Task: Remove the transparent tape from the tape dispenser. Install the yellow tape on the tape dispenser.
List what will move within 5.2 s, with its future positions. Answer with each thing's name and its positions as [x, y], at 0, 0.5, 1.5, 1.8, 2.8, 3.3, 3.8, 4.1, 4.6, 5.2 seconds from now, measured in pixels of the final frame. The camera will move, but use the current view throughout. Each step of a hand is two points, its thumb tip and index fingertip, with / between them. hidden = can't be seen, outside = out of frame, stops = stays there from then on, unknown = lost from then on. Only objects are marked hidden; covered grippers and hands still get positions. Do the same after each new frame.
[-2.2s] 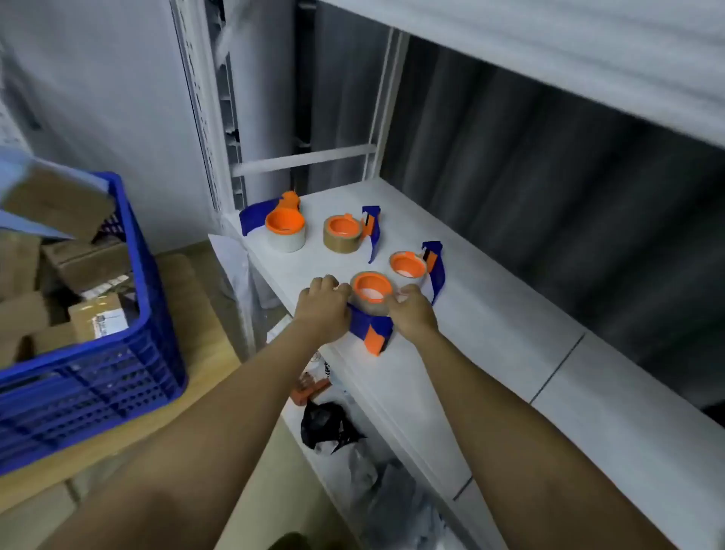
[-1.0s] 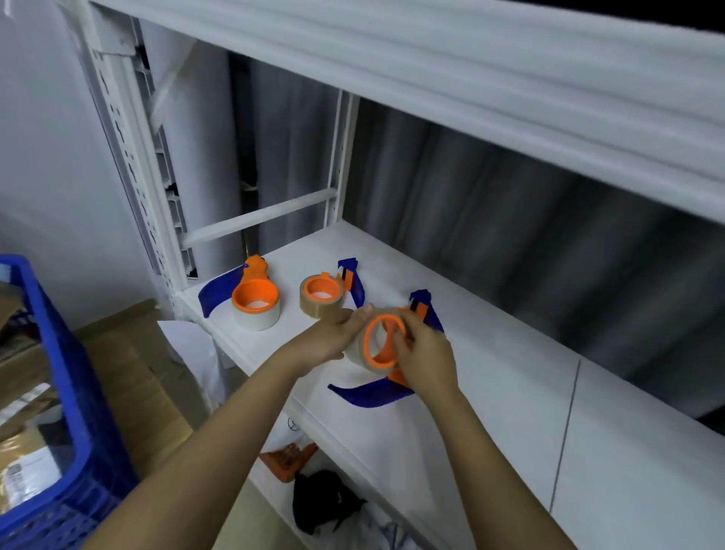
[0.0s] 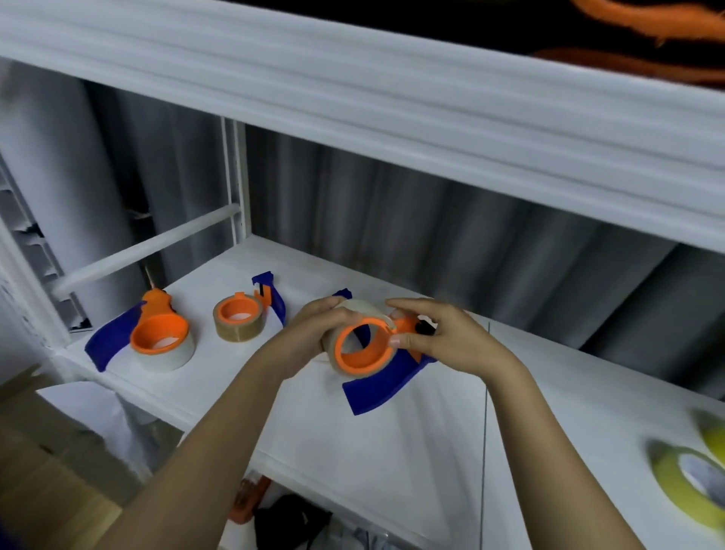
orange and blue tape dispenser: [379, 361] [381, 360] [392, 376] [392, 368] [356, 382] [369, 373] [536, 440] outside outside outside
transparent tape roll: [359, 339] [383, 324] [397, 347] [395, 339] [376, 352] [411, 368] outside outside outside outside
left hand: [370, 319]/[367, 315] [379, 303]/[366, 295] [382, 346]/[368, 303] [376, 336]/[365, 300] [370, 321]/[370, 320] [376, 312]/[377, 310] [535, 368]/[548, 385] outside outside outside
right hand: [387, 337]/[380, 301] [392, 341]/[390, 314] [402, 352]/[403, 325] [402, 343]/[403, 321] [389, 343]/[384, 329] [381, 349]/[407, 320] [604, 483]/[649, 445] outside outside outside

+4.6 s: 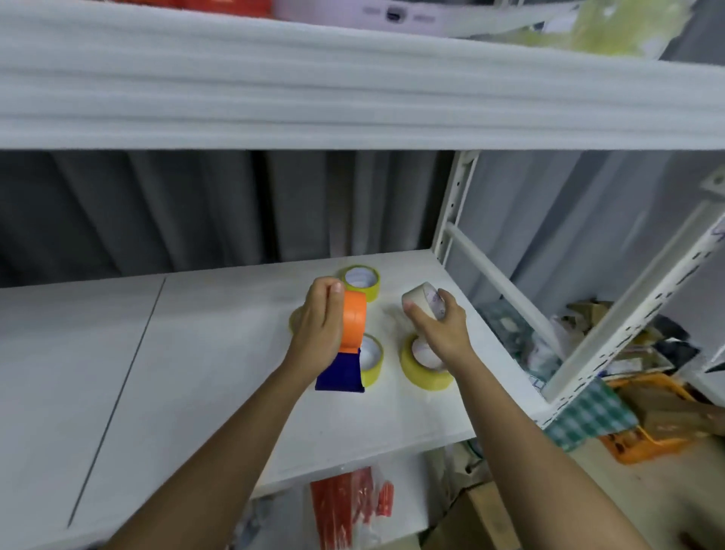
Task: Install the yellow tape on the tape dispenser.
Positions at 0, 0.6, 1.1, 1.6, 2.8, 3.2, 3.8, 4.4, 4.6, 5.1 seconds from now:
orange and blue tape dispenser: [347, 338] [397, 323] [416, 350] [411, 361] [446, 350] [452, 344] [451, 355] [451, 365] [442, 362] [451, 341]
transparent tape roll: [424, 304] [448, 300] [463, 291] stops
yellow tape roll: [427, 362] [427, 362] [423, 357] [433, 346] [459, 335] [466, 328] [465, 341] [461, 338] [456, 339] [443, 326]
left hand: [336, 281]/[346, 291] [387, 271]/[398, 279] [405, 297]/[405, 306] [390, 307]/[399, 313] [431, 302]/[439, 301] [445, 301]/[438, 292] [448, 316]/[442, 304] [444, 304]/[448, 309] [440, 304]/[438, 298] [455, 308]/[409, 293]
right hand: [406, 301]/[432, 291] [428, 295]/[453, 279] [416, 382]/[419, 320] [424, 364]/[437, 319] [482, 313]/[446, 308] [488, 309]/[456, 301] [478, 303]/[442, 324] [467, 322]/[457, 302] [458, 327]/[466, 304] [475, 302]/[466, 301]

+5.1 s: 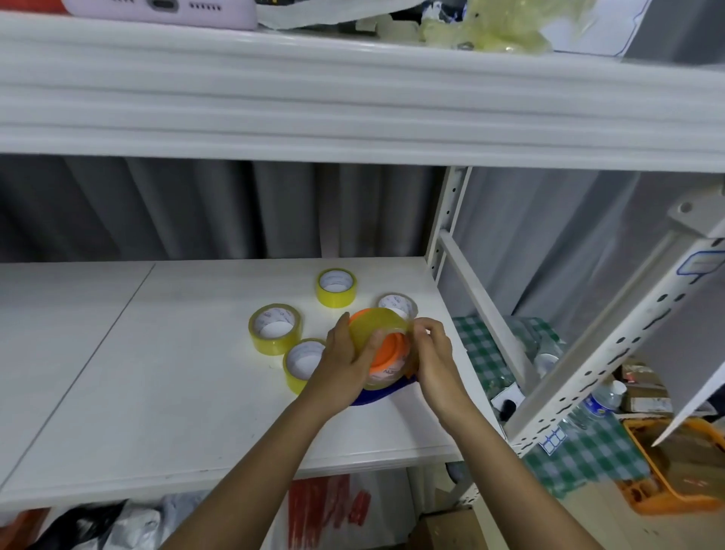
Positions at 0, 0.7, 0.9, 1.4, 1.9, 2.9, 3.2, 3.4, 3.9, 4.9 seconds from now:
orange and blue tape dispenser: [381, 363] [386, 381] [385, 386] [382, 395] [392, 396] [389, 408] [391, 409] [388, 409] [387, 409] [377, 415]
yellow tape roll: [379, 345] [381, 353] [382, 358] [380, 363] [389, 368] [391, 378] [392, 376] [392, 377] [389, 384] [383, 392]
left hand: [379, 329]/[353, 305] [369, 299]/[375, 322] [359, 292]/[373, 333] [352, 298]/[360, 343] [379, 362]/[379, 359] [386, 353]/[380, 375] [392, 372]/[386, 369] [396, 365]/[384, 373] [390, 365]/[377, 380] [389, 383]/[380, 390]
right hand: [415, 323]/[405, 321] [407, 305]/[383, 323] [403, 308]/[384, 336] [394, 313]/[382, 348] [411, 342]/[401, 332] [396, 372]/[399, 342] [403, 361]/[402, 337] [409, 364]/[404, 345] [412, 348]/[403, 355] [408, 367]/[410, 383]

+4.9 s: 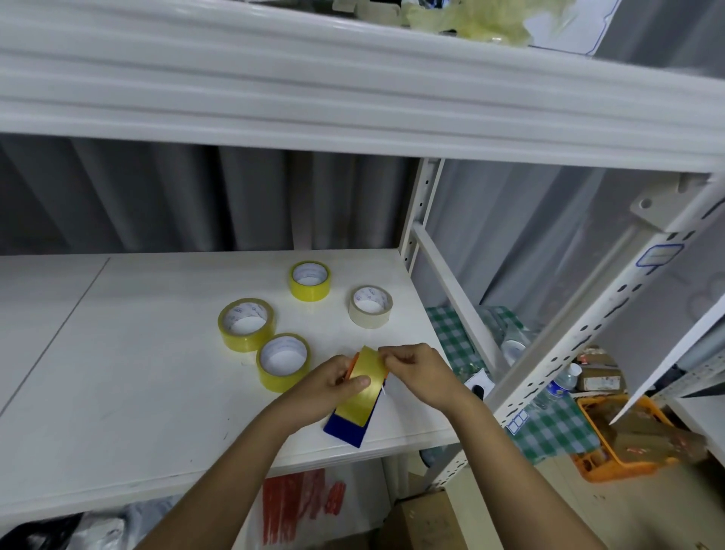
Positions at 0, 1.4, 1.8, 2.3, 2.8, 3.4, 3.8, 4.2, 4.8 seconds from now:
yellow tape roll: [361, 386] [351, 382] [344, 384] [345, 377] stops
left hand: [367, 376]/[358, 384] [355, 357]/[340, 379] [346, 364]/[340, 384] [362, 393]/[353, 355] [362, 394]/[354, 352] [362, 397]/[354, 354] [366, 398]/[356, 357] [365, 400]/[353, 361] [353, 402]/[351, 364]
right hand: [385, 359]/[387, 375] [365, 365]/[358, 349] [359, 369]/[353, 368] [369, 373]/[358, 365] [364, 358]/[357, 354] [359, 353]/[354, 355] [363, 351]/[359, 356] [373, 343]/[372, 351] [389, 342]/[387, 352]

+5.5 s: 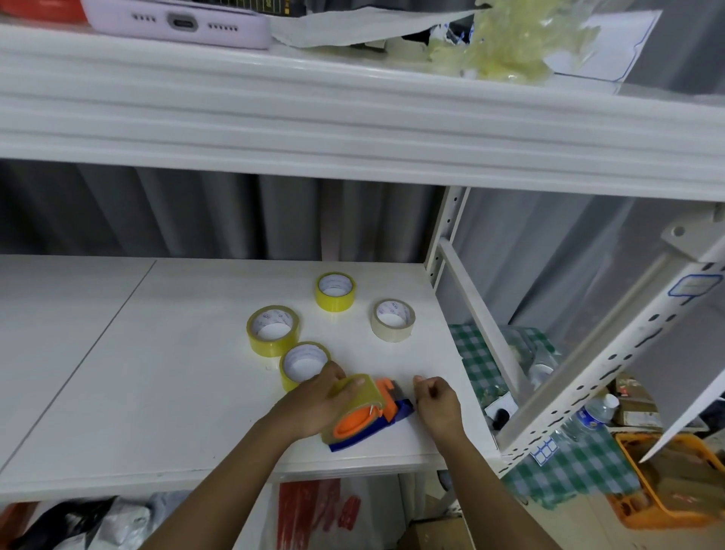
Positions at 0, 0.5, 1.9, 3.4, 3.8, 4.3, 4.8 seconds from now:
orange and blue tape dispenser: [370, 416] [375, 398] [379, 386] [376, 387] stops
yellow tape roll: [352, 409] [347, 409] [356, 389] [349, 389] stops
left hand: [363, 377]/[348, 384] [350, 387]/[343, 394] [366, 364]/[344, 379] [373, 386]/[344, 380] [374, 384]/[342, 380] [370, 386]/[340, 381] [366, 383]/[340, 382]
right hand: [417, 378]/[417, 394] [418, 364]/[412, 381] [421, 368]/[415, 376] [416, 360]/[413, 378] [408, 350]/[407, 364] [417, 360]/[410, 376] [417, 361]/[413, 376]

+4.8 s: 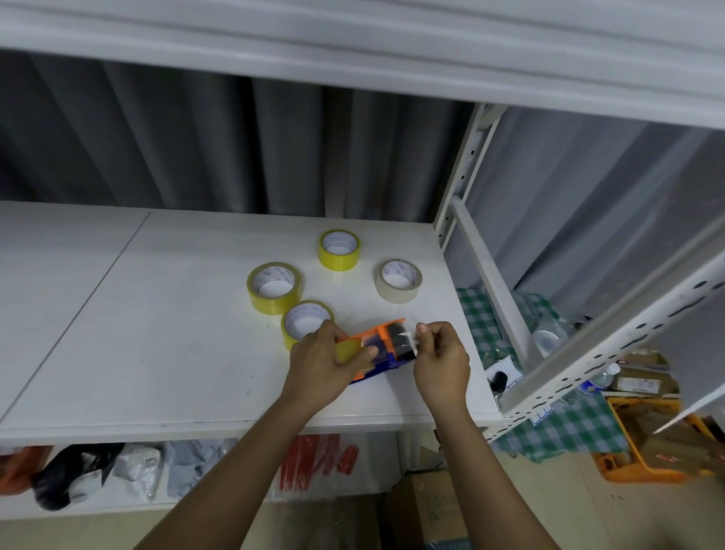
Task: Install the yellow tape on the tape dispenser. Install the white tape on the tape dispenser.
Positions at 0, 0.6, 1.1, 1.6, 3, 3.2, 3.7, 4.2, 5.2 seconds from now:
orange and blue tape dispenser: [377, 348] [373, 351] [373, 351] [372, 352] [350, 341] [353, 340] [358, 338] [265, 332] outside
yellow tape roll: [348, 352] [348, 357] [352, 358] [350, 361] [332, 354] [335, 354] [340, 351] [266, 374] outside
left hand: [371, 345]/[343, 343] [348, 349]/[342, 344] [388, 377]/[360, 342] [387, 378]/[359, 342] [366, 365]/[335, 332] [367, 364]/[338, 337] [375, 359]/[345, 333] [264, 309]/[258, 307] outside
right hand: [425, 324]/[420, 339] [434, 323]/[425, 331] [427, 354]/[421, 351] [403, 335]/[396, 334] [382, 351]/[373, 357] [386, 337]/[377, 335] [388, 340]/[380, 338] [264, 381]/[281, 307] outside

